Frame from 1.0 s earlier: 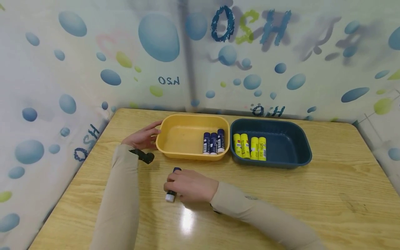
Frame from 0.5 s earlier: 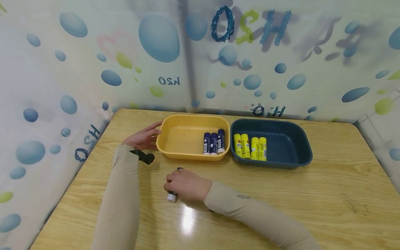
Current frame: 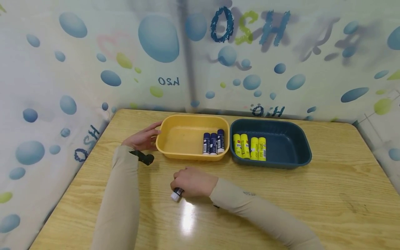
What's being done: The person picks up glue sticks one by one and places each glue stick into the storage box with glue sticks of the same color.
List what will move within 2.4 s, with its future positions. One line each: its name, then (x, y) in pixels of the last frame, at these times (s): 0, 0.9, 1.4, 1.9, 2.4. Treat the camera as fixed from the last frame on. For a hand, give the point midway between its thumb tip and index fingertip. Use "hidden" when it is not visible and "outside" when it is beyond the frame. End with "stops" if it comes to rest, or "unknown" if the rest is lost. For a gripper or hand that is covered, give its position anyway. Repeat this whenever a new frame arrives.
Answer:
dark blue glue stick: (181, 187) (199, 182) (209, 173) (210, 151) (204, 140)
right hand: (176, 193) (192, 187) (202, 179) (204, 157) (199, 143)

